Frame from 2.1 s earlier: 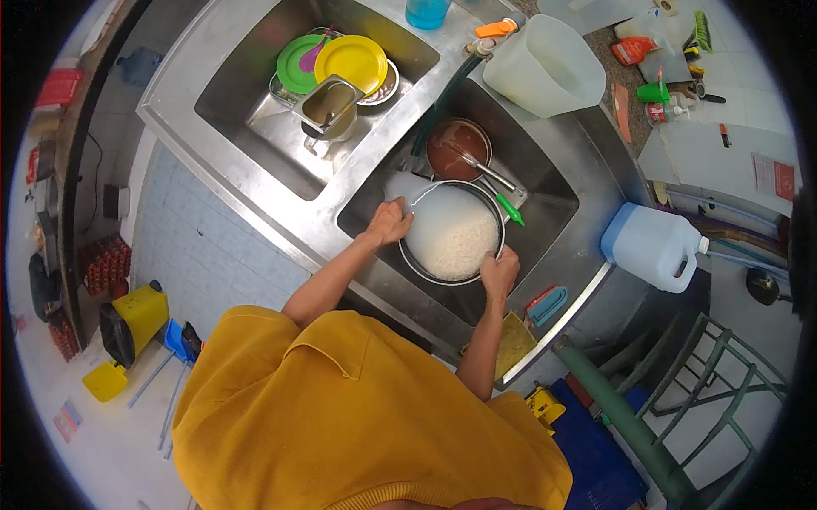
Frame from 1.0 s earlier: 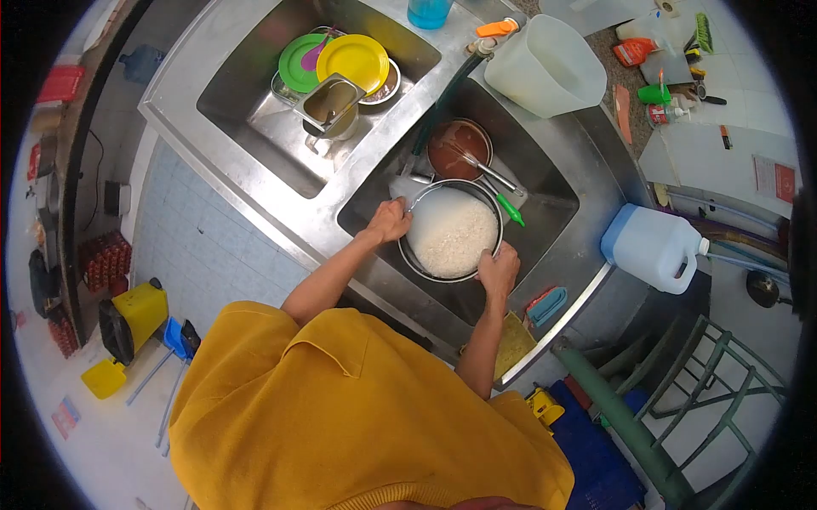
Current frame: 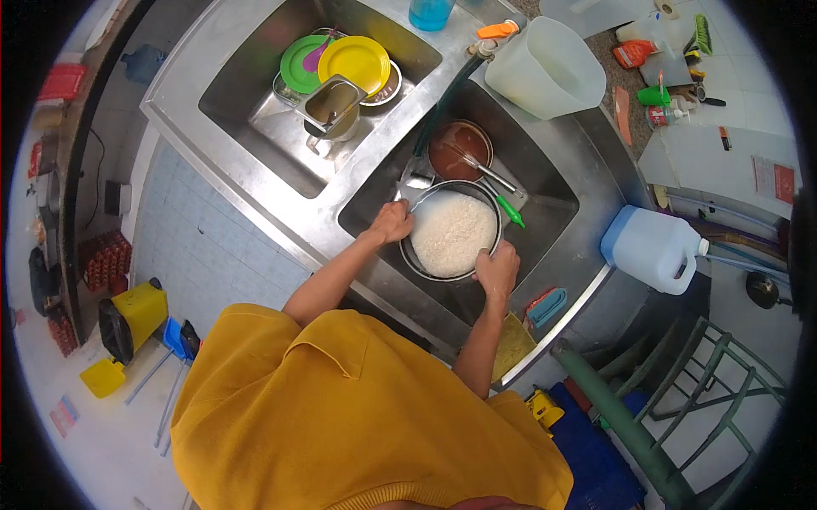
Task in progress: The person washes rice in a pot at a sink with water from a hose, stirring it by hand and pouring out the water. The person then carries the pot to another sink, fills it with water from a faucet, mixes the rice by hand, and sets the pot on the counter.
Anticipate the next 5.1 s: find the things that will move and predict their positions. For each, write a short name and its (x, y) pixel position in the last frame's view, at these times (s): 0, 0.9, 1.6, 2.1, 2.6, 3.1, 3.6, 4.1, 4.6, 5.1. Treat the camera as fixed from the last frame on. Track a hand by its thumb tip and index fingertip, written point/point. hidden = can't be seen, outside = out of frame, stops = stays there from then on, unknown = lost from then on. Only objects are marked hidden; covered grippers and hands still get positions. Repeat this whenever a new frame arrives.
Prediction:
metal pot of rice: (451, 231) (450, 228) (439, 212) (432, 216) (438, 217) stops
left hand: (409, 215)/(404, 210) (408, 214)/(400, 209) (399, 214)/(399, 200) (398, 213)/(399, 199) (398, 213)/(402, 193) (398, 212)/(403, 189) stops
right hand: (485, 253)/(489, 253) (490, 246)/(494, 246) (463, 158)/(465, 157) (430, 149)/(420, 152) (445, 178)/(441, 171) (412, 210)/(414, 203) (451, 198)/(455, 197) (408, 215)/(410, 209) (430, 241)/(431, 224) (432, 231)/(444, 195)

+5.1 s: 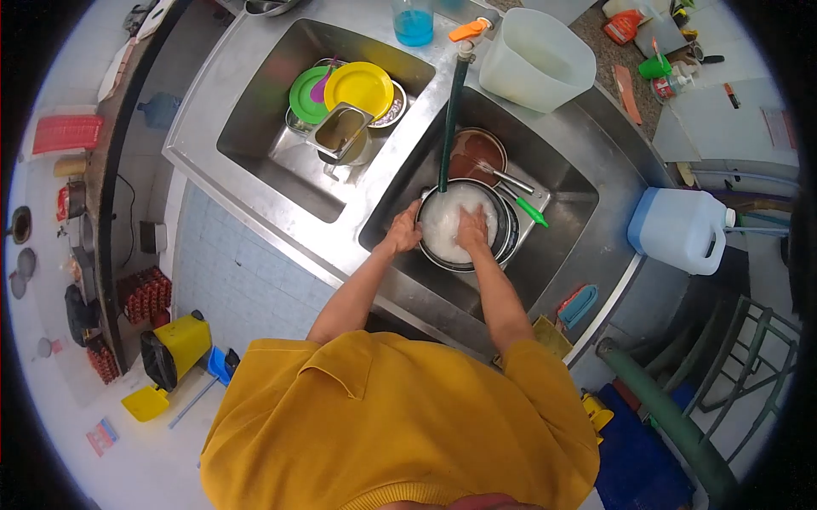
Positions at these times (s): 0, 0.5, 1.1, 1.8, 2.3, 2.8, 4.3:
right hand: (455, 241)/(462, 204) (452, 241)/(458, 204) (447, 216)/(448, 213) (456, 258)/(468, 219) (466, 220)/(469, 220) (446, 239)/(471, 199) (443, 232)/(439, 224)

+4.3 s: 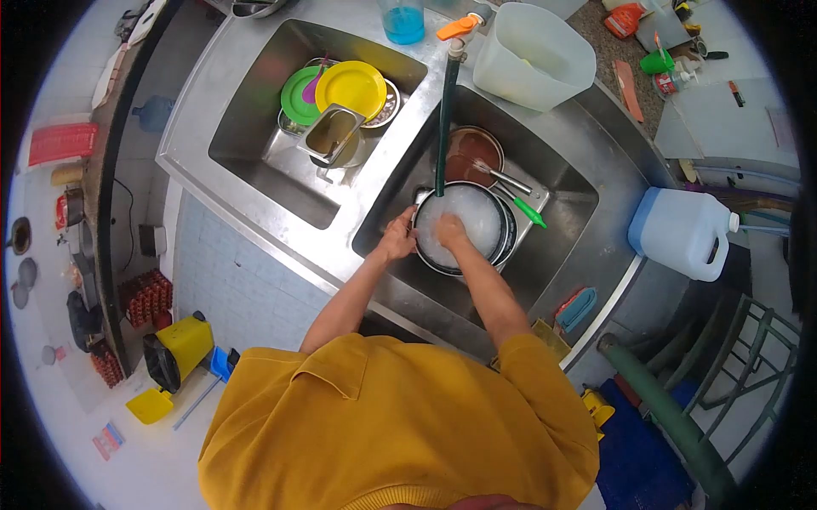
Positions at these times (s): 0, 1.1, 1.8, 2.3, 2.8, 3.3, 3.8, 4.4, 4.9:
right hand: (439, 234)/(435, 225) (458, 246)/(462, 229) (445, 239)/(459, 219) (438, 239)/(438, 228) (434, 221)/(442, 218) (461, 224)/(465, 216) (448, 198)/(462, 204) (442, 189)/(444, 182) (482, 211)/(496, 208)

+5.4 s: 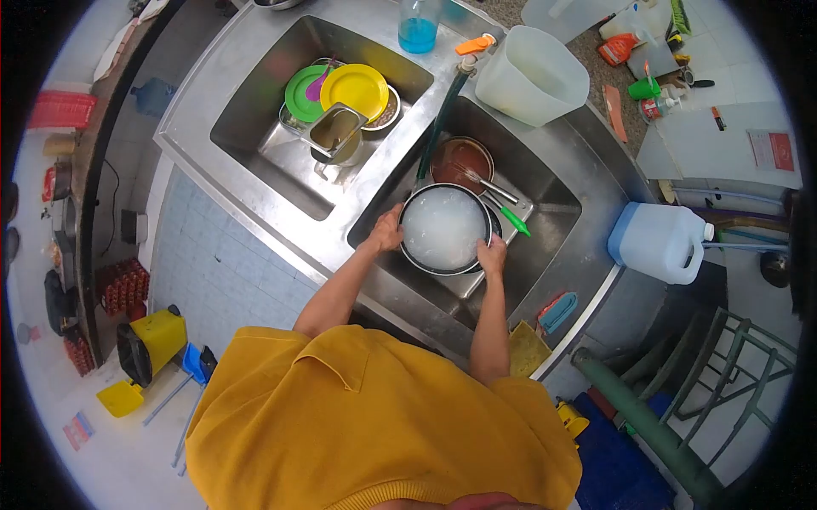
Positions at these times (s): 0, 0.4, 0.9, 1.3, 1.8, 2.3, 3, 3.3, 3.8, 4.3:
metal pot of rice: (446, 228) (438, 237) (451, 245) stops
left hand: (400, 227)/(400, 202) (391, 232)/(390, 208) (401, 239)/(402, 217) (404, 239)/(406, 221) (406, 241)/(408, 226) stops
right hand: (480, 241)/(484, 240) (476, 251)/(475, 248) (488, 262)/(489, 257) (494, 265)/(492, 258) (496, 268)/(495, 259) (497, 266)/(498, 267) (495, 266)/(497, 262) stops

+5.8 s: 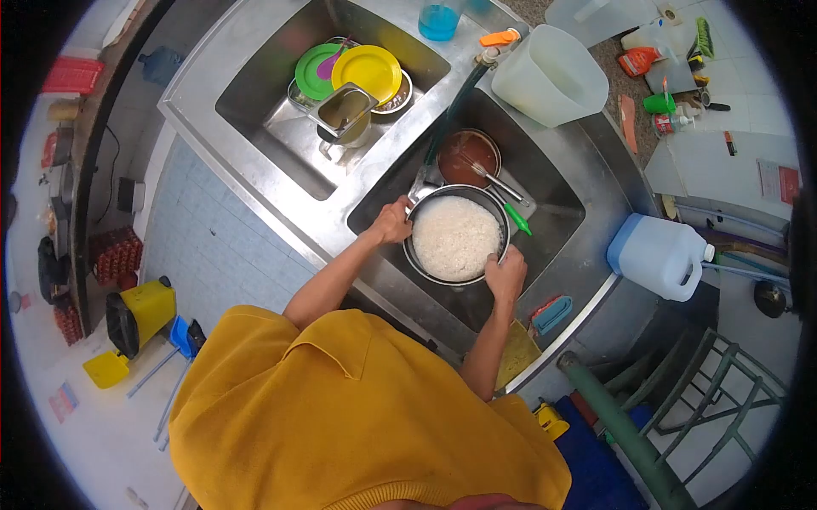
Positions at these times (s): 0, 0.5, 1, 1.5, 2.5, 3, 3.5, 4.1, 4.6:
right hand: (497, 256)/(500, 252) (484, 233)/(493, 231) (428, 155)/(428, 151) (445, 186)/(446, 178) (445, 205)/(453, 196) (413, 234)/(419, 219) (430, 244)/(436, 220) (446, 261)/(454, 214) (434, 224)/(456, 208)

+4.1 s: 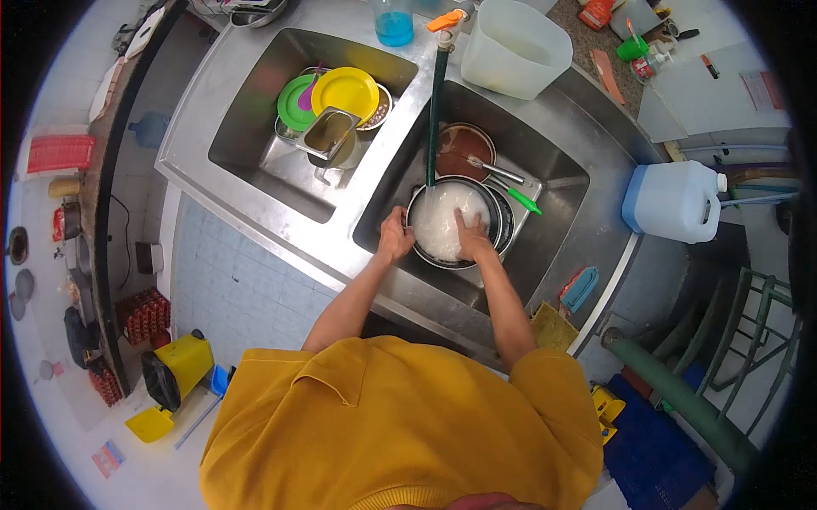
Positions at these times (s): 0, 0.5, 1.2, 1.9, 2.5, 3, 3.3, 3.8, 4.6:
right hand: (461, 258)/(458, 210) (441, 225)/(459, 204) (444, 233)/(438, 205) (445, 241)/(457, 215) (455, 225)/(461, 214) (440, 225)/(451, 211) (436, 250)/(432, 207) (431, 220)/(432, 214) (447, 233)/(460, 203)

